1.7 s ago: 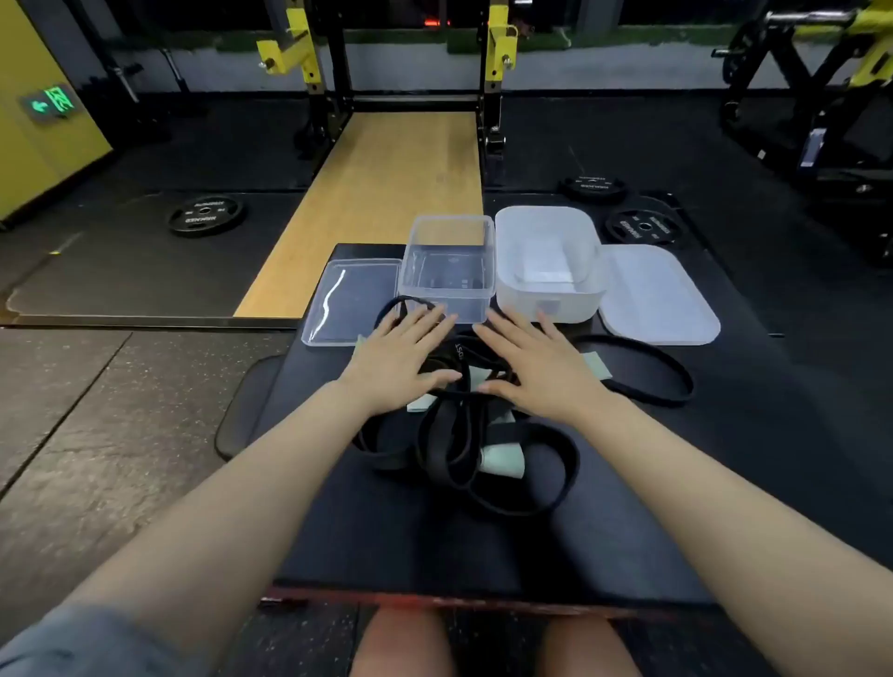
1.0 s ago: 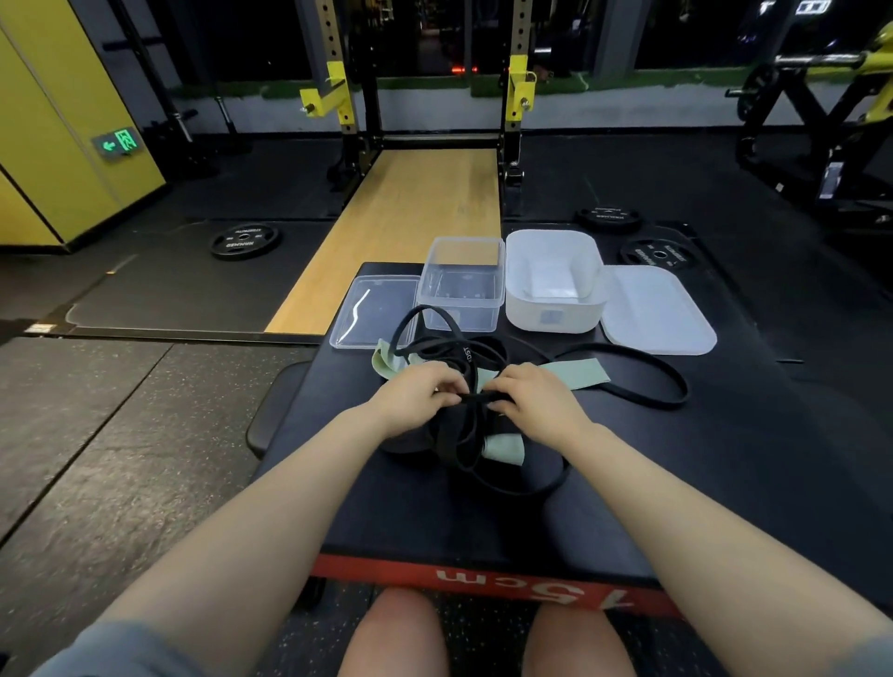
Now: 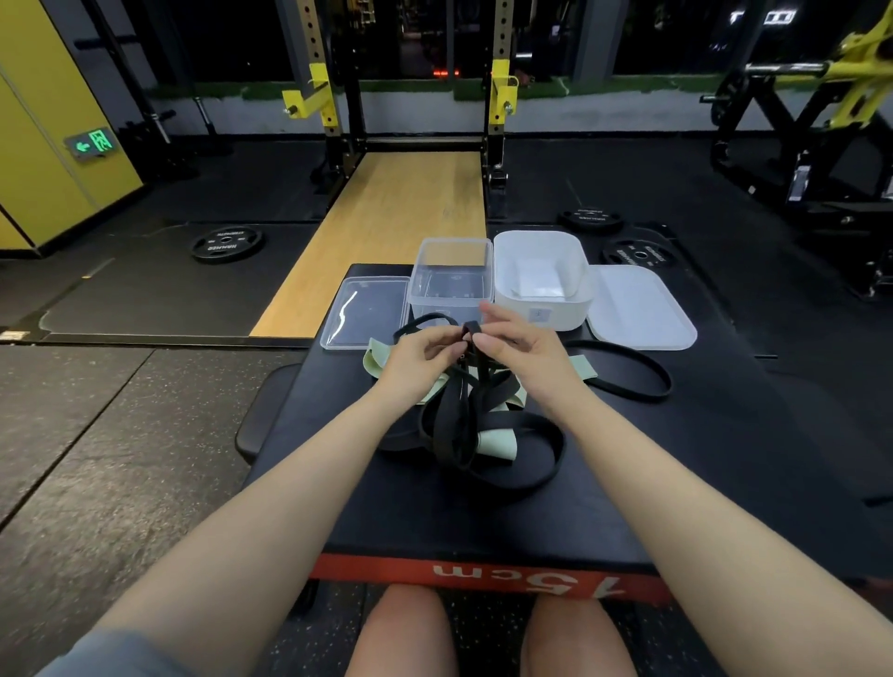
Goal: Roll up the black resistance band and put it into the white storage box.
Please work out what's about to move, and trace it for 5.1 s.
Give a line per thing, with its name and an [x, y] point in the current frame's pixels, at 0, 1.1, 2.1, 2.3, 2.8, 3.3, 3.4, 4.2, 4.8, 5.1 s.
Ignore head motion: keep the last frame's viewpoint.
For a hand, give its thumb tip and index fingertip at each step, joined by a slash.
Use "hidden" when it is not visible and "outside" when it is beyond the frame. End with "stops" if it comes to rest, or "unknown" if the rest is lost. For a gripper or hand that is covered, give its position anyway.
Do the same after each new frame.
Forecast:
thin black resistance band: [472, 342] [501, 411] [461, 407] [470, 401] [488, 413] [477, 431] [476, 435] [490, 423] [479, 415] [469, 412]
left hand: [461, 346]/[468, 324] [514, 423]/[521, 433] [446, 351]/[460, 351] [475, 376]/[490, 373] [487, 426]/[501, 428] [461, 363]/[493, 389] [474, 369]/[498, 389] [500, 447]/[514, 440] [482, 349]/[494, 358] [484, 367]/[492, 361]
right hand: [474, 342]/[468, 333] [476, 407]/[473, 426] [459, 412]/[454, 421] [489, 341]/[466, 381] [486, 356]/[468, 363] [459, 427]/[442, 445] [456, 448]/[439, 468] [495, 354]/[491, 355] [472, 408]/[465, 397] [497, 369]/[475, 383]

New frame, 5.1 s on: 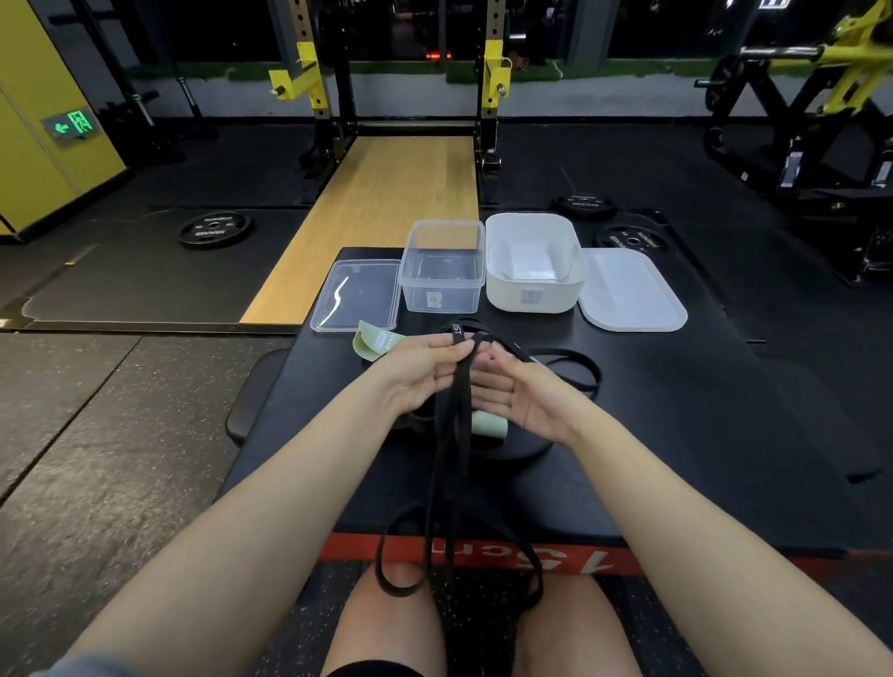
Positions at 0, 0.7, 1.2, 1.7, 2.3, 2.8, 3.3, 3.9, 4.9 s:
thin black resistance band: [459, 391] [481, 390] [472, 402] [443, 392] [451, 414] [485, 360] [462, 365] [392, 371] [423, 387]
bunch of wide black resistance bands: [467, 426] [467, 426] [467, 426] [467, 426] [467, 426] [467, 426] [467, 426] [427, 386] [458, 380]
light green resistance band: [380, 342] [380, 342] [380, 342] [380, 342] [380, 342] [380, 342] [380, 342] [478, 362] [474, 344]
left hand: [474, 346]/[482, 340] [479, 351]/[501, 377] [469, 327]/[487, 351] [448, 348]/[462, 351] [477, 435]/[486, 439] [450, 368]/[440, 397] [477, 368]/[485, 378] [389, 319]/[396, 325] [442, 350]/[452, 355]
right hand: [487, 348]/[465, 362] [467, 333]/[458, 331] [461, 385]/[450, 388] [520, 336]/[484, 360] [515, 310]/[487, 324] [498, 278]/[476, 293] [453, 296]/[432, 308] [421, 391]/[463, 336] [455, 348]/[472, 352]

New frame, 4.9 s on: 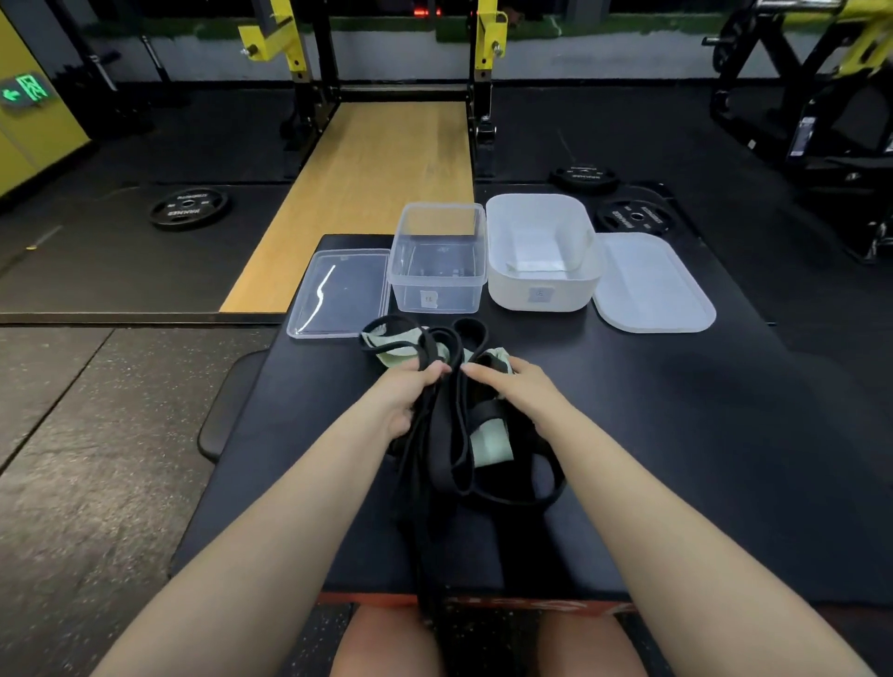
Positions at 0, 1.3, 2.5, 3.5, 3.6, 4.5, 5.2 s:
thin black resistance band: [419, 412] [453, 358] [564, 354] [522, 392] [518, 389] [489, 373] [482, 378]
bunch of wide black resistance bands: [463, 426] [514, 426] [619, 405] [655, 402] stops
light green resistance band: [486, 391] [519, 348] [643, 346] [723, 384] stops
left hand: [440, 367]/[452, 373] [477, 391]/[479, 362] [574, 384]/[564, 357] [535, 366]/[544, 374] [530, 372]/[544, 377] [459, 315]/[478, 333] [493, 324]/[483, 317]
right hand: [456, 368]/[474, 365] [538, 380]/[515, 329] [635, 386]/[633, 333] [563, 360]/[545, 377] [557, 349]/[531, 363] [490, 358]/[466, 353] [476, 384]/[495, 366]

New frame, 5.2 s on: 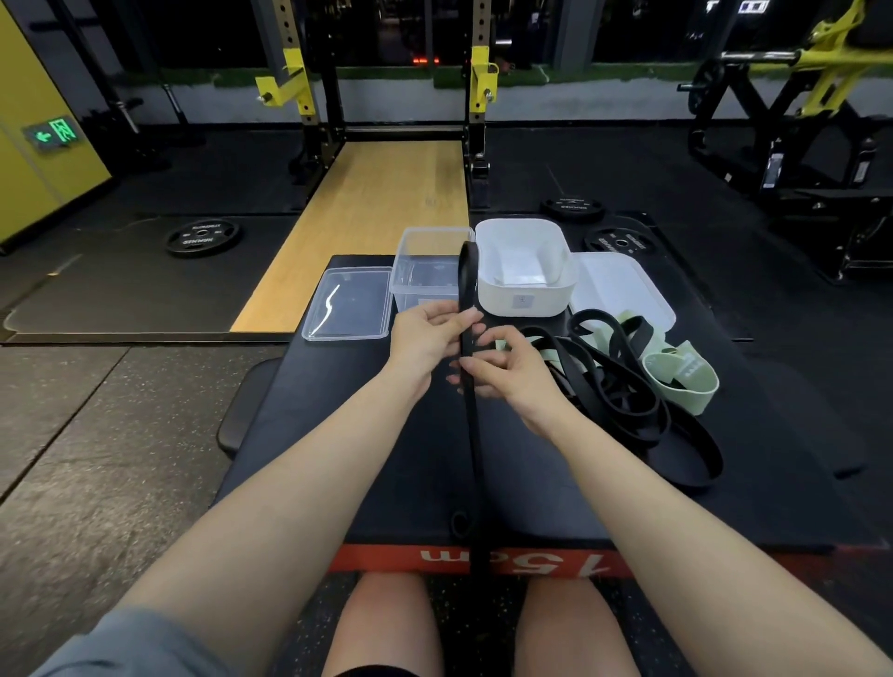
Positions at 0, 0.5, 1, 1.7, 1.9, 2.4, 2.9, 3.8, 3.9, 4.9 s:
thin black resistance band: [467, 356] [469, 355] [468, 390] [458, 388] [459, 388] [465, 387] [468, 393] [471, 386] [467, 401] [472, 409]
left hand: [476, 313]/[468, 307] [463, 296]/[466, 300] [480, 403]/[487, 403] [465, 338]/[468, 346] [463, 327]/[463, 335] [468, 315]/[470, 320] [466, 317]/[473, 336] [481, 395]/[488, 395] [475, 383]/[482, 384] [467, 415]/[482, 417]
right hand: [462, 361]/[477, 346] [462, 381]/[453, 376] [459, 349]/[451, 349] [455, 407]/[470, 388] [461, 407]/[468, 401] [464, 410]/[459, 396] [466, 412]/[463, 405] [474, 352]/[469, 352] [481, 363]/[472, 367] [472, 386]/[473, 376]

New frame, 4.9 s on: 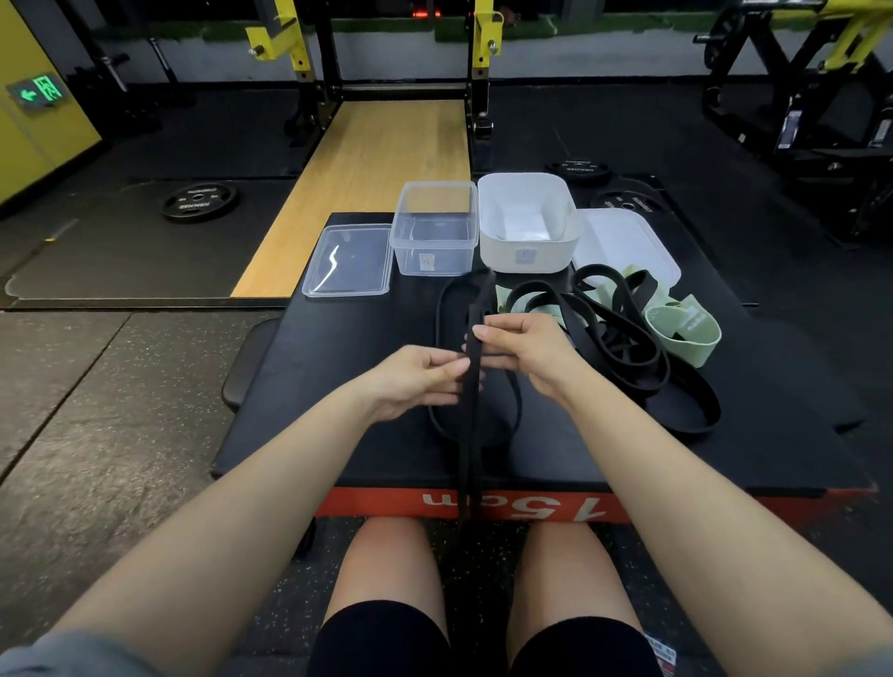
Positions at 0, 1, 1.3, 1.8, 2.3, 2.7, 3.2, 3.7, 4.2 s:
thin black resistance band: [473, 356] [462, 340] [465, 338] [466, 336] [469, 346] [470, 340] [465, 345] [469, 343] [479, 338]
left hand: [469, 361]/[483, 364] [477, 330]/[484, 331] [474, 298]/[479, 301] [467, 277]/[471, 285] [472, 321]/[484, 320] [474, 304]/[475, 308] [471, 308]/[460, 309] [468, 290]/[467, 295] [465, 306]/[480, 328]
right hand: [474, 333]/[475, 324] [452, 300]/[448, 305] [476, 326]/[464, 341] [468, 345]/[457, 351] [467, 343]/[457, 354] [459, 351]/[476, 344] [463, 350]/[470, 348] [466, 370]/[471, 360] [476, 346]/[477, 337]

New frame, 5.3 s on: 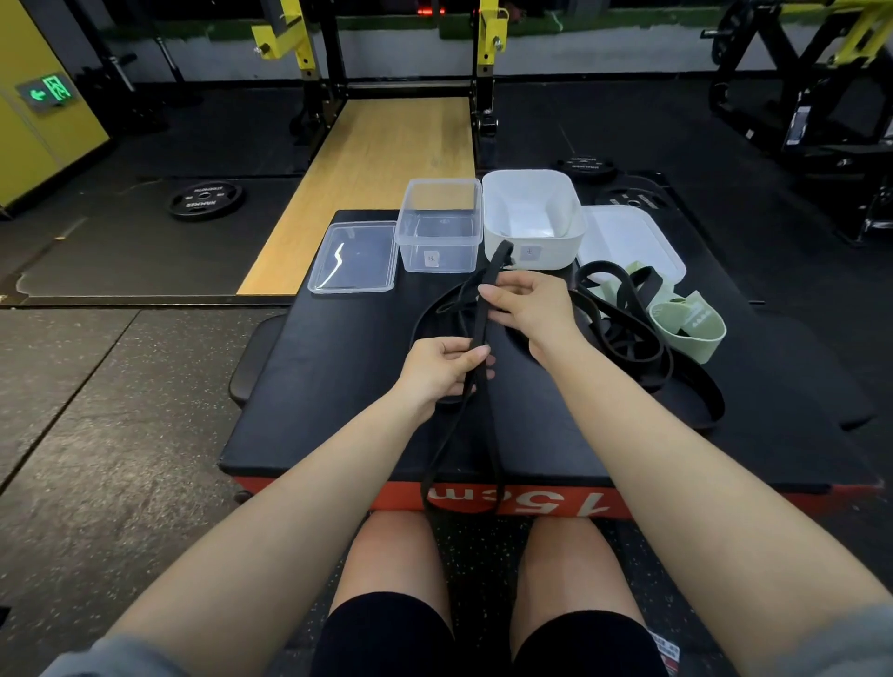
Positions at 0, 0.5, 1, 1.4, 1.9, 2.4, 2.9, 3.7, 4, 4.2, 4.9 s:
thin black resistance band: [480, 328] [467, 333] [470, 333] [473, 334] [484, 332] [483, 327] [465, 326] [459, 325] [464, 327] [465, 326] [451, 334]
left hand: [489, 347]/[489, 347] [473, 320]/[475, 318] [474, 296]/[473, 295] [480, 288]/[478, 292] [493, 349]/[500, 352] [494, 343]/[501, 338] [470, 299]/[471, 294] [441, 284]/[436, 284] [427, 279]/[420, 284] [424, 280]/[421, 284] [427, 285]/[431, 288]
right hand: [480, 290]/[487, 280] [471, 344]/[492, 351] [470, 356]/[475, 362] [474, 355]/[476, 344] [489, 317]/[495, 309] [484, 304]/[483, 296] [452, 359]/[474, 353] [474, 378]/[462, 357] [495, 373]/[505, 365] [504, 367]/[513, 365] [479, 405]/[476, 386]

